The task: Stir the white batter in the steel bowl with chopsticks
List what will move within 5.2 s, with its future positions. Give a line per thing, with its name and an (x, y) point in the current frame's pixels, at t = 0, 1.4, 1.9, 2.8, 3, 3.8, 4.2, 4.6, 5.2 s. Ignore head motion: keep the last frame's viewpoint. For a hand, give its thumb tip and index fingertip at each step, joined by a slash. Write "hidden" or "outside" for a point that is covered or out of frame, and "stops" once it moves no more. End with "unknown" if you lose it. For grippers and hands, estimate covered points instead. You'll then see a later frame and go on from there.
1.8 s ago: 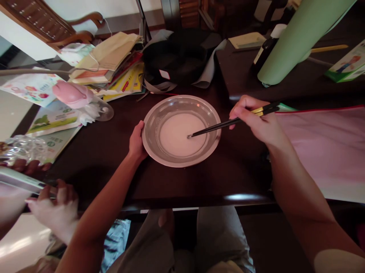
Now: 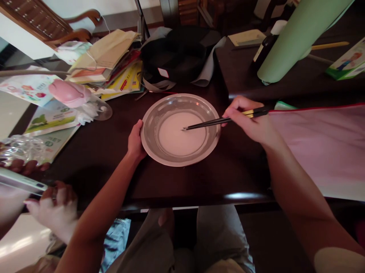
pair of black and gold chopsticks: (226, 120) (220, 128) (219, 122) (236, 120) (217, 127) (225, 119) (228, 119) (237, 119) (216, 127)
right hand: (225, 110)/(228, 122) (220, 115)/(223, 126) (222, 113)/(224, 125) (231, 106)/(234, 120) (222, 115)/(227, 125) (224, 111)/(229, 121) (227, 110)/(231, 122) (230, 107)/(233, 121) (219, 117)/(224, 127)

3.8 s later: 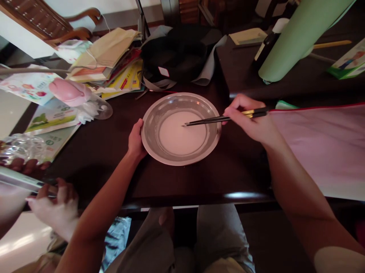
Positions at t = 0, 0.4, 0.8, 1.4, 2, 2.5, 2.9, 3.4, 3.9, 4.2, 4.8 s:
pair of black and gold chopsticks: (226, 118) (229, 118) (238, 118) (216, 127) (238, 118) (222, 126) (219, 126) (224, 118) (236, 119) (234, 117) (217, 124)
right hand: (225, 110)/(229, 120) (227, 109)/(231, 121) (231, 106)/(234, 120) (220, 116)/(225, 126) (232, 104)/(234, 119) (222, 114)/(226, 125) (222, 115)/(227, 125) (224, 110)/(229, 121) (230, 105)/(234, 119) (231, 105)/(234, 119) (222, 113)/(227, 124)

